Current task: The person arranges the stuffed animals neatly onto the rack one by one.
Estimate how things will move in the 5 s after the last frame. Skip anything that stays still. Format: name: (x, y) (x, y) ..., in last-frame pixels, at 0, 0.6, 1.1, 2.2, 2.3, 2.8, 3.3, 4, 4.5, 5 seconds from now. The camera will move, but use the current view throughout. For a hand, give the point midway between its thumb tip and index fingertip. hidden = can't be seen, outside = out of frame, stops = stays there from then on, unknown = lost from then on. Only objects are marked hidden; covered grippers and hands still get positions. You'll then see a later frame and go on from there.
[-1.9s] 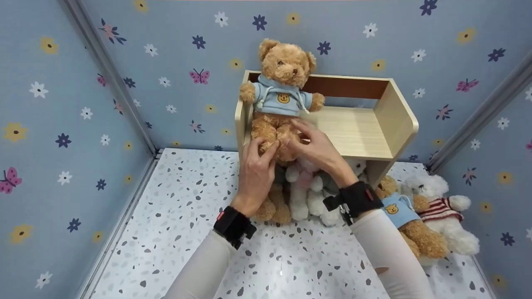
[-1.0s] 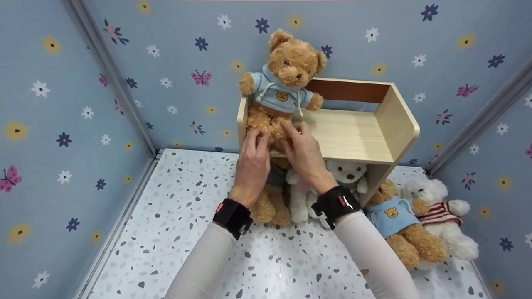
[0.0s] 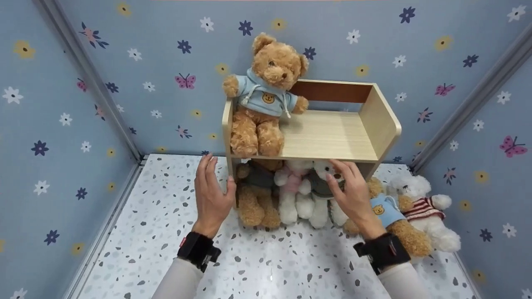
golden curly teddy bear in blue hoodie: (387, 211) (387, 211) (387, 211) (383, 219) (386, 217) (392, 218) (392, 214) (383, 217) (368, 216) (348, 211)
left hand: (218, 163) (208, 182) (206, 189) (203, 195) (203, 194) (205, 195) (214, 197) (220, 200) (237, 203) (272, 204)
right hand: (323, 165) (379, 182) (391, 196) (393, 210) (395, 209) (396, 213) (398, 210) (396, 212) (379, 208) (352, 208)

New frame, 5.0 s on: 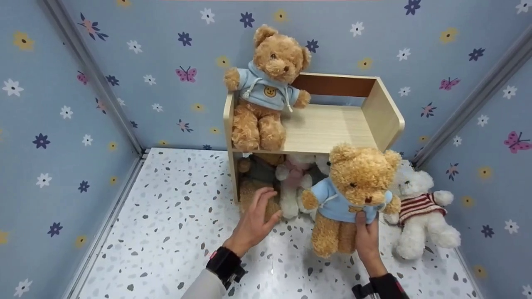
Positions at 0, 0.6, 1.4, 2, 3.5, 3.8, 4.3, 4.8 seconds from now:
golden curly teddy bear in blue hoodie: (349, 205) (323, 205) (320, 201) (327, 152) (315, 104) (308, 98) stops
left hand: (273, 198) (294, 189) (293, 182) (297, 137) (299, 129) (295, 143) (287, 130) (290, 135)
right hand: (353, 203) (334, 195) (345, 186) (348, 143) (330, 98) (325, 90) (324, 96) (336, 118)

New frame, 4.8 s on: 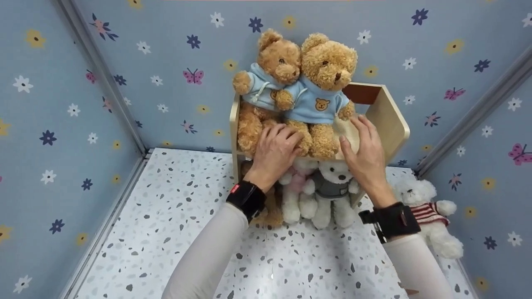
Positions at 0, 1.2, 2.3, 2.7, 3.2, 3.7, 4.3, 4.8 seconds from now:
white teddy bear in red striped sweater: (426, 216) (426, 216) (421, 218) (423, 223) (429, 223) (436, 223) (405, 223) (367, 229)
left hand: (295, 140) (285, 156) (227, 187) (223, 193) (222, 198) (231, 199) (242, 200) (274, 202)
right hand: (341, 124) (415, 180) (423, 219) (423, 234) (426, 227) (430, 222) (393, 222) (356, 226)

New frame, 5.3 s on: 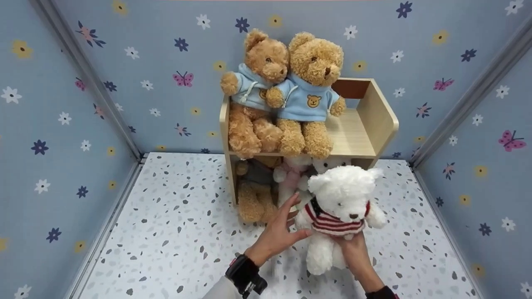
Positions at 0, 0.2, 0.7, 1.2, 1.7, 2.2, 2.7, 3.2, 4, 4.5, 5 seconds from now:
white teddy bear in red striped sweater: (337, 223) (328, 223) (319, 226) (311, 220) (320, 220) (339, 210) (361, 170) (361, 136) (355, 112) (357, 112) (353, 107)
left hand: (298, 205) (297, 201) (298, 204) (287, 196) (297, 196) (318, 186) (337, 144) (340, 121) (336, 117) (337, 156) (335, 138)
right hand: (330, 219) (323, 220) (310, 221) (331, 210) (334, 205) (355, 196) (382, 155) (384, 122) (358, 125) (344, 148) (345, 129)

